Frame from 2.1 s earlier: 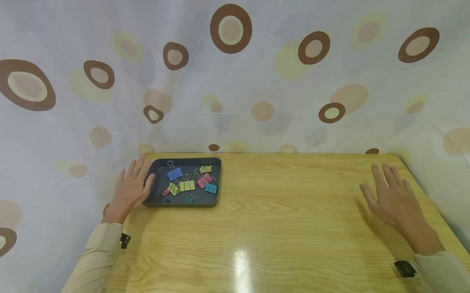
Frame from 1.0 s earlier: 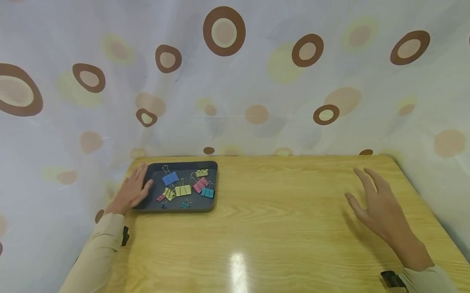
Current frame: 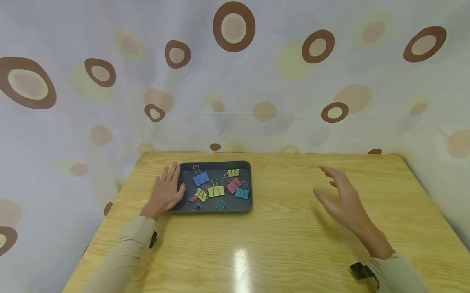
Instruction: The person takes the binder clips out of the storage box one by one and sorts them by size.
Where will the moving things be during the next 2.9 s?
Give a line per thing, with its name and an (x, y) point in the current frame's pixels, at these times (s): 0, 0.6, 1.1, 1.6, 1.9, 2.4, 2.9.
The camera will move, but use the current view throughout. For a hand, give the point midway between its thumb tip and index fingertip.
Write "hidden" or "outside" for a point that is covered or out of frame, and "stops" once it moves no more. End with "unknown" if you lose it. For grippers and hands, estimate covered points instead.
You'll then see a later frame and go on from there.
dark gray plastic tray: (211, 187) (236, 192) (253, 196) stops
large pink binder clip: (234, 186) (259, 191) (273, 194) (275, 195) (275, 196) (274, 197) (272, 199)
large yellow binder clip: (216, 191) (240, 196) (256, 200) stops
medium teal binder clip: (242, 194) (268, 200) (281, 204) stops
medium yellow binder clip: (233, 173) (258, 178) (271, 180) stops
large blue binder clip: (201, 179) (224, 183) (237, 186) stops
left hand: (189, 173) (211, 175) (222, 178) unknown
right hand: (319, 178) (290, 179) (281, 187) (277, 192) (276, 192) (275, 197) (275, 197)

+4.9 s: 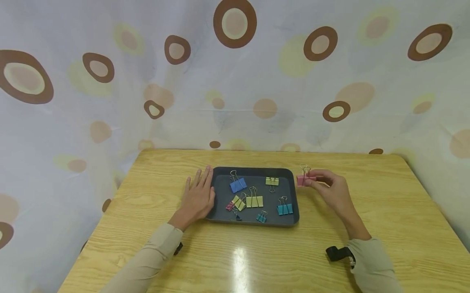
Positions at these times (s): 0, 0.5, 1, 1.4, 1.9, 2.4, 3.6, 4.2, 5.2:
large pink binder clip: (305, 180) (316, 175) (315, 175) stops
large yellow binder clip: (254, 202) (254, 202) (254, 202) (254, 202) (254, 202) (254, 202) (254, 202) (254, 202) (279, 190)
right hand: (310, 177) (320, 172) (319, 171) (319, 173) (319, 173) (320, 171) (266, 191) (259, 199) (285, 187)

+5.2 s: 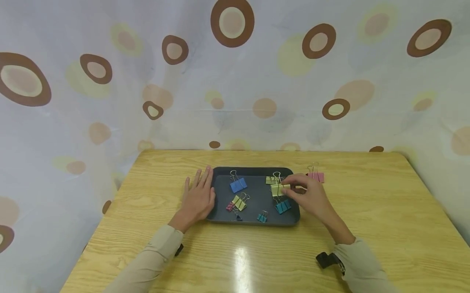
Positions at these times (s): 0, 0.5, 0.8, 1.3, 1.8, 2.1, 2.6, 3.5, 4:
large yellow binder clip: (280, 190) (310, 186) (329, 182) (345, 175) stops
right hand: (286, 186) (315, 182) (334, 178) (350, 171) (347, 173) (347, 174) (353, 169) (311, 185) (292, 194)

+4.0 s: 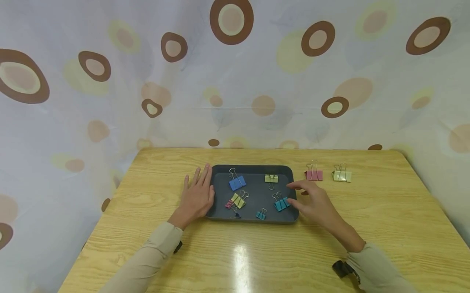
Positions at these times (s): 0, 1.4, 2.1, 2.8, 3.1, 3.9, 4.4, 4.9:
medium teal binder clip: (282, 204) (277, 204) (278, 202) (303, 195) (310, 194) (316, 197) stops
right hand: (291, 192) (277, 204) (282, 200) (306, 191) (314, 191) (320, 192) (321, 192) (325, 181)

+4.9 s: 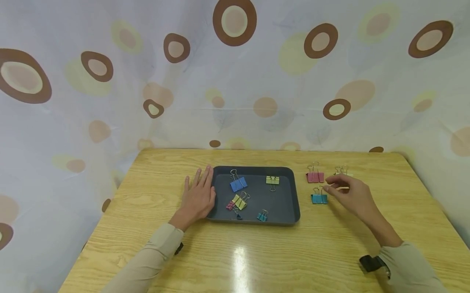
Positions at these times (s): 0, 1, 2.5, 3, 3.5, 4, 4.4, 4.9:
medium yellow binder clip: (272, 180) (272, 180) (268, 185) (268, 185) (269, 187) (273, 188) (273, 192) (276, 191)
right hand: (327, 183) (290, 183) (270, 185) (270, 185) (274, 187) (276, 186) (280, 188) (281, 189)

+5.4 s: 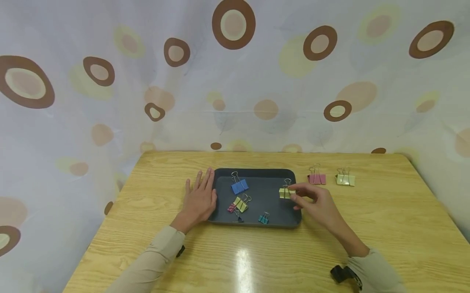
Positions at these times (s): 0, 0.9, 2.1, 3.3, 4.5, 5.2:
medium yellow binder clip: (286, 193) (329, 193) (350, 201) hidden (351, 202) (351, 202)
right hand: (293, 191) (335, 191) (354, 197) (332, 186) (261, 180) (247, 182)

